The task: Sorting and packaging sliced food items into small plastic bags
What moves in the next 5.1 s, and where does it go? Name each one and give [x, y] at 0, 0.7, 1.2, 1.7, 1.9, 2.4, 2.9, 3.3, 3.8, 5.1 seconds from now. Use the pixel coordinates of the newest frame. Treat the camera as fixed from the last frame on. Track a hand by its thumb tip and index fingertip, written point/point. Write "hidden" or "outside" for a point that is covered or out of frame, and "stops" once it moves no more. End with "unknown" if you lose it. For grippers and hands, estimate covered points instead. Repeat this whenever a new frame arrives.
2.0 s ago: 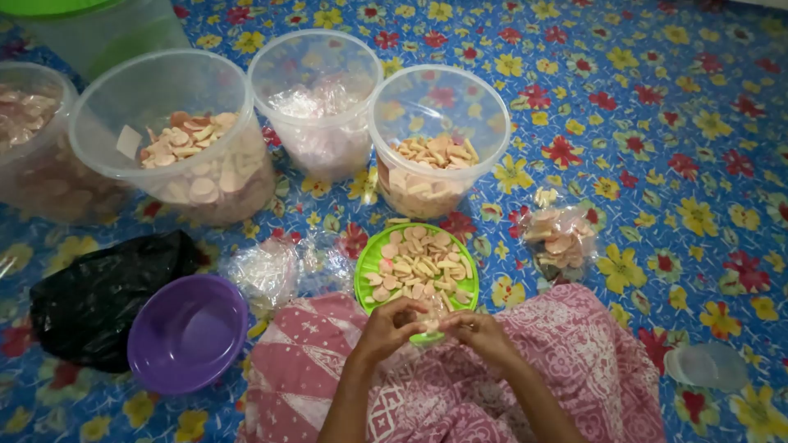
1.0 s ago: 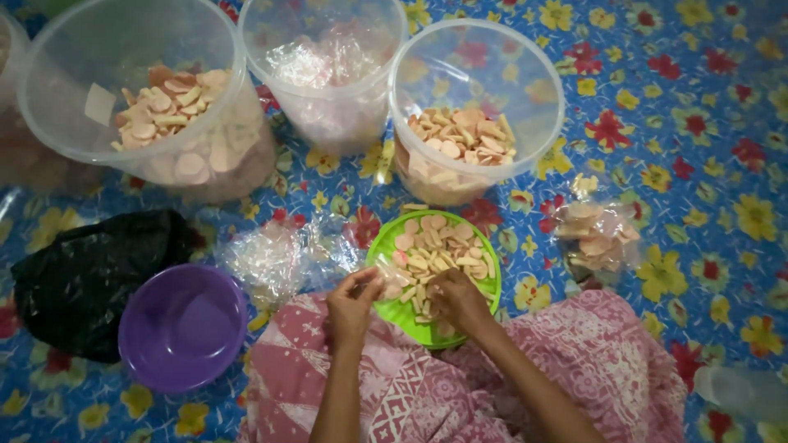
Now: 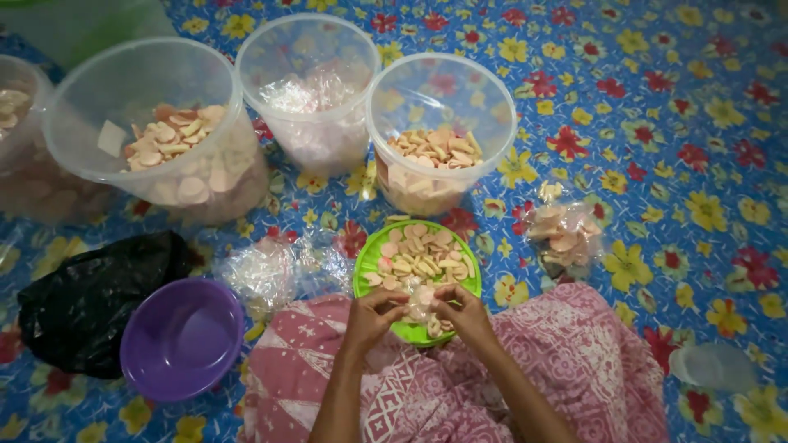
small clear plastic bag of slices: [420, 304] [426, 318] [429, 313] [424, 301] [421, 297] [412, 293] [420, 299] [424, 309] [421, 315] [405, 295]
left hand: [412, 310]/[410, 296] [419, 327]/[419, 304] [422, 318]/[421, 295] [424, 304]/[423, 283] [411, 298]/[408, 278] [402, 294]/[398, 274] [410, 299]/[406, 277] [418, 309]/[414, 287] [417, 314]/[417, 297] [400, 290]/[392, 270]
right hand: [431, 304]/[436, 296] [438, 311]/[435, 303] [436, 319]/[435, 290] [433, 309]/[421, 288] [437, 287]/[426, 271] [449, 243]/[445, 236] [453, 283]/[453, 271] [438, 307]/[435, 291] [427, 328]/[426, 306] [436, 257]/[433, 251]

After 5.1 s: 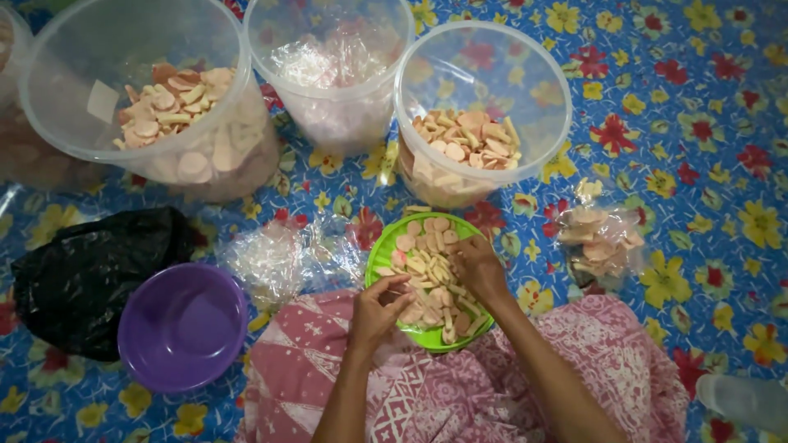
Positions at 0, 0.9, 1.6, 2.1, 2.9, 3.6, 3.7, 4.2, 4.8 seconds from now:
small clear plastic bag of slices: [421, 305] [431, 308] [430, 321] [427, 318] [422, 316] [420, 314] [430, 309] [618, 224] [607, 226]
left hand: [416, 300]/[409, 276] [419, 308]/[412, 283] [433, 334]/[432, 311] [434, 323]/[428, 292] [423, 304]/[420, 288] [409, 295]/[418, 309] [400, 286]/[411, 280] [402, 299]/[405, 287] [393, 295]/[398, 289]
right hand: [456, 259]/[453, 252] [459, 305]/[457, 295] [447, 334]/[443, 319] [431, 331]/[435, 315] [433, 315]/[439, 294] [442, 327]/[438, 325] [461, 322]/[457, 325] [634, 270]/[639, 259] [543, 299]/[543, 283]

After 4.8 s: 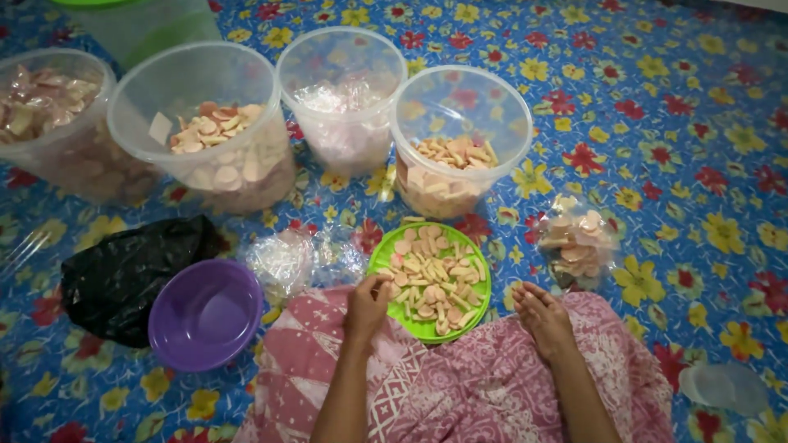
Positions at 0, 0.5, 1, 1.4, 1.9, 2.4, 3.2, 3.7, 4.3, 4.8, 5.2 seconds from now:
small clear plastic bag: hidden [338, 245] [338, 241] [336, 240] [401, 275] [454, 318] [450, 299] [451, 297] [450, 295] [455, 301] [496, 292]
empty clear plastic bag: hidden hidden hidden hidden hidden hidden hidden hidden hidden [439, 305] [338, 268]
left hand: [388, 286]/[393, 281] [356, 267]/[355, 258] [366, 249]/[361, 244] [344, 248]/[347, 249] [411, 289]/[401, 271] [456, 317]/[451, 309] [429, 303]/[424, 284] [456, 314]/[451, 297] [443, 299]/[455, 298] [430, 292]/[437, 298] [325, 277]/[333, 271]
right hand: [526, 297]/[526, 285] [519, 295]/[519, 283] [511, 291]/[510, 283] [513, 293]/[511, 284] [474, 309]/[471, 295] [447, 335]/[450, 312] [485, 303]/[481, 292] [470, 306]/[468, 302] [452, 309]/[454, 299] [475, 308]/[473, 302] [505, 298]/[503, 295]

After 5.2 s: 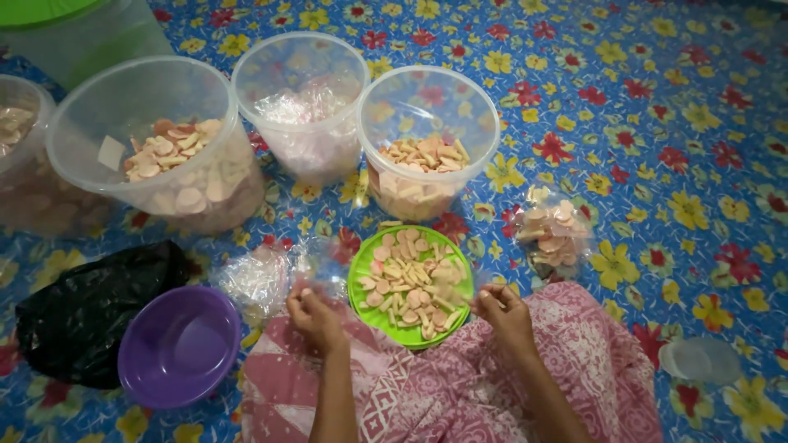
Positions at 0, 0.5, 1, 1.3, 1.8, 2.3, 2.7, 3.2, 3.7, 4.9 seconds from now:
small clear plastic bag: [475, 288] [446, 306] [447, 310] [445, 309] [445, 303] [439, 303] [432, 312] [431, 322] [431, 323] [364, 274]
left hand: [300, 291]/[308, 284] [404, 305]/[406, 303] [444, 324]/[444, 318] [439, 322]/[442, 319] [440, 313]/[442, 310] [436, 309]/[438, 314] [431, 314]/[430, 315] [433, 322]/[426, 324] [439, 333]/[438, 309] [356, 276]/[346, 270]
right hand: [484, 293]/[482, 291] [464, 313]/[461, 313] [440, 328]/[440, 329] [439, 326]/[442, 331] [440, 318]/[444, 317] [436, 319]/[438, 321] [447, 321]/[450, 320] [454, 330]/[437, 325] [454, 332]/[446, 328] [393, 273]/[394, 254]

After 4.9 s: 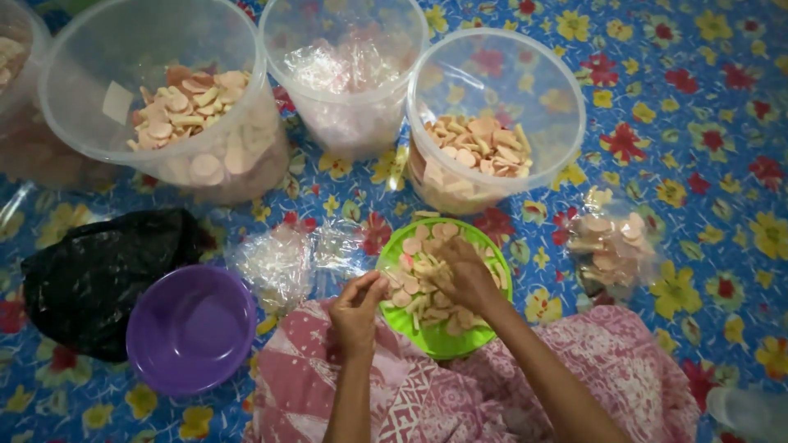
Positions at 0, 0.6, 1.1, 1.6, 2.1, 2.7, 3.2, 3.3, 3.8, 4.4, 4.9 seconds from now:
small clear plastic bag: [396, 279] [389, 275] [404, 282] [411, 292] [412, 295] [416, 292] [448, 304] [454, 314] [466, 343] [466, 340] [426, 306]
left hand: [387, 281]/[377, 271] [381, 276]/[371, 266] [397, 282]/[387, 271] [401, 291]/[392, 279] [402, 295]/[392, 282] [408, 293]/[399, 279] [440, 313]/[432, 296] [442, 316]/[438, 302] [467, 354]/[465, 332] [468, 350]/[469, 327] [424, 305]/[416, 285]
right hand: [427, 277]/[431, 254] [435, 293]/[432, 282] [419, 279]/[419, 268] [433, 288]/[433, 284] [422, 295]/[416, 275] [430, 283]/[427, 273] [479, 310]/[479, 295] [481, 315]/[478, 301] [478, 337]/[477, 321] [474, 332]/[475, 327] [472, 315]/[469, 305]

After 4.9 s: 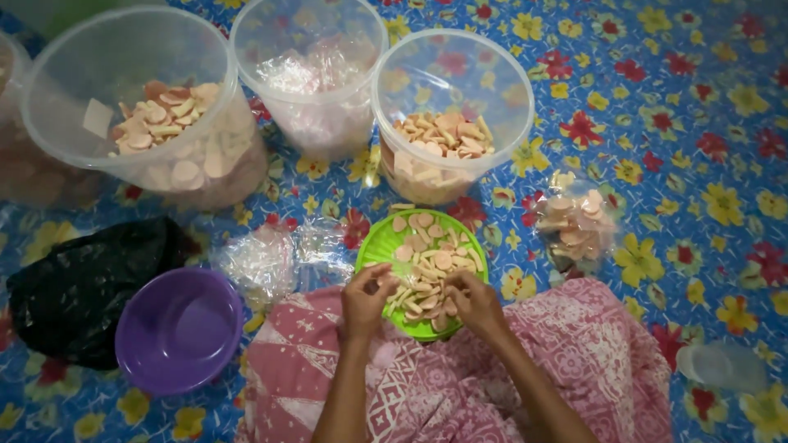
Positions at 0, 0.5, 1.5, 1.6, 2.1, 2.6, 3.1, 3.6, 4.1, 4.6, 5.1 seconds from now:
small clear plastic bag: [403, 282] [404, 281] [431, 306] [431, 309] [432, 307] [424, 287] [412, 282] [427, 288] [426, 302] [425, 319] [424, 313]
left hand: [401, 282]/[392, 264] [402, 280]/[393, 263] [433, 314]/[428, 294] [436, 317]/[431, 296] [440, 318]/[434, 293] [418, 296]/[416, 275] [415, 287]/[410, 267] [423, 293]/[419, 273] [432, 310]/[421, 274] [427, 302]/[425, 297] [429, 298]/[426, 286]
right hand: [447, 290]/[445, 281] [425, 310]/[424, 294] [444, 303]/[446, 294] [444, 305]/[445, 295] [439, 308]/[441, 296] [453, 276]/[450, 267] [443, 267]/[445, 256] [443, 287]/[445, 280] [434, 307]/[442, 283] [438, 312]/[435, 303] [436, 307]/[439, 302]

